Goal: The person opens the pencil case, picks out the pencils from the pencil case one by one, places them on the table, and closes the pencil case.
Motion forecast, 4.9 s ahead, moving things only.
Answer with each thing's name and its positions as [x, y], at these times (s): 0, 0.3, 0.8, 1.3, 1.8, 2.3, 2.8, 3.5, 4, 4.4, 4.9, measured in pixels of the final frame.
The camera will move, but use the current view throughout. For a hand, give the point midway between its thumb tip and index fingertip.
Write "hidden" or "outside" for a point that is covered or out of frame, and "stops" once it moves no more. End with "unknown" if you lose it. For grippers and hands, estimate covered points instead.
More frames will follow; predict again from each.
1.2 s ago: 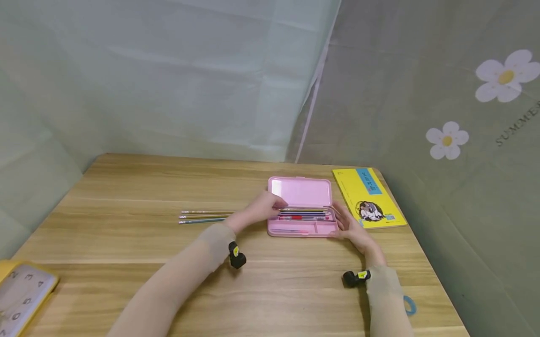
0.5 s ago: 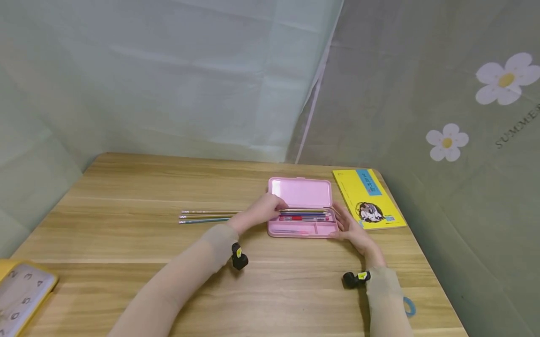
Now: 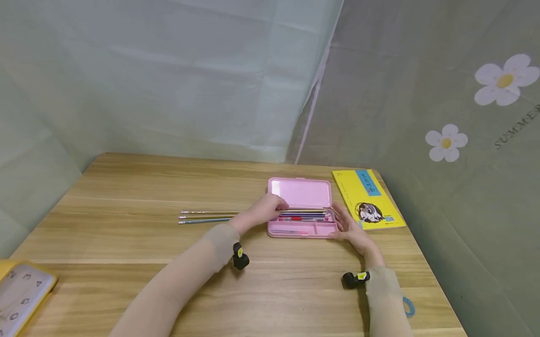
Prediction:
yellow pencil: [301, 212] [301, 212] [301, 214] [301, 214] [300, 212] [289, 207] [258, 203] [215, 205] [210, 219] [209, 223] [209, 223]
left hand: [275, 210] [277, 212] [276, 213] [277, 215] [276, 213] [264, 209] [232, 205] [186, 208] [180, 221] [181, 223] [183, 225]

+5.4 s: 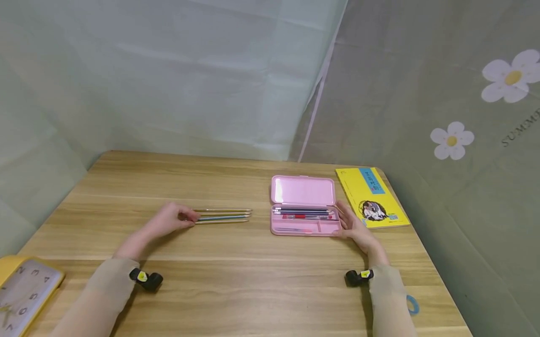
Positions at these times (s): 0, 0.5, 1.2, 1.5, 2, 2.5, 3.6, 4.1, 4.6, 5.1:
left hand: [186, 222] [186, 222] [210, 211] [232, 203] [263, 198] [275, 200] [274, 213] stops

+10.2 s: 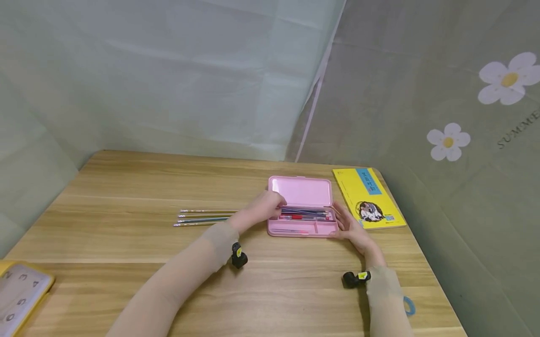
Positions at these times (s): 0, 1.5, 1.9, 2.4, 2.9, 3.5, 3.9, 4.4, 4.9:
purple pencil: [302, 210] [265, 198] [232, 201] [213, 212] [211, 227] stops
left hand: [273, 210] [232, 197] [198, 202] [177, 215] [177, 225] stops

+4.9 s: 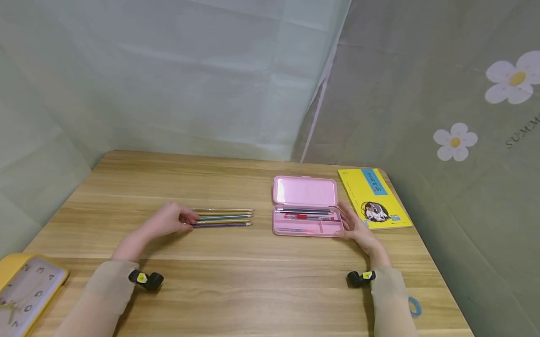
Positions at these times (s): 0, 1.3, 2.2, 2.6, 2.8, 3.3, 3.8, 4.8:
left hand: [186, 224] [268, 197] [279, 206] [277, 211] stops

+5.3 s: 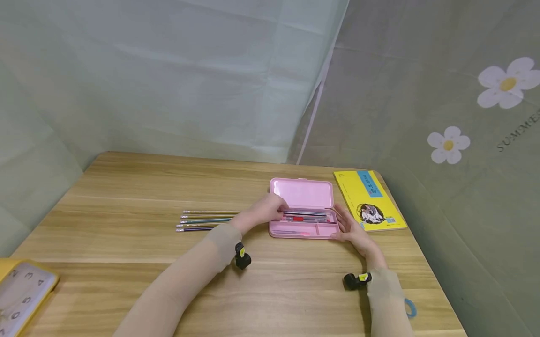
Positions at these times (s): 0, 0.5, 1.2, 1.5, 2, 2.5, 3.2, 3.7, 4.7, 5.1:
black pencil: [302, 214] [301, 212] [284, 208] [263, 207] [227, 211] [213, 227] [212, 231] stops
left hand: [276, 214] [274, 212] [254, 209] [232, 207] [196, 213] [183, 226] [182, 230] stops

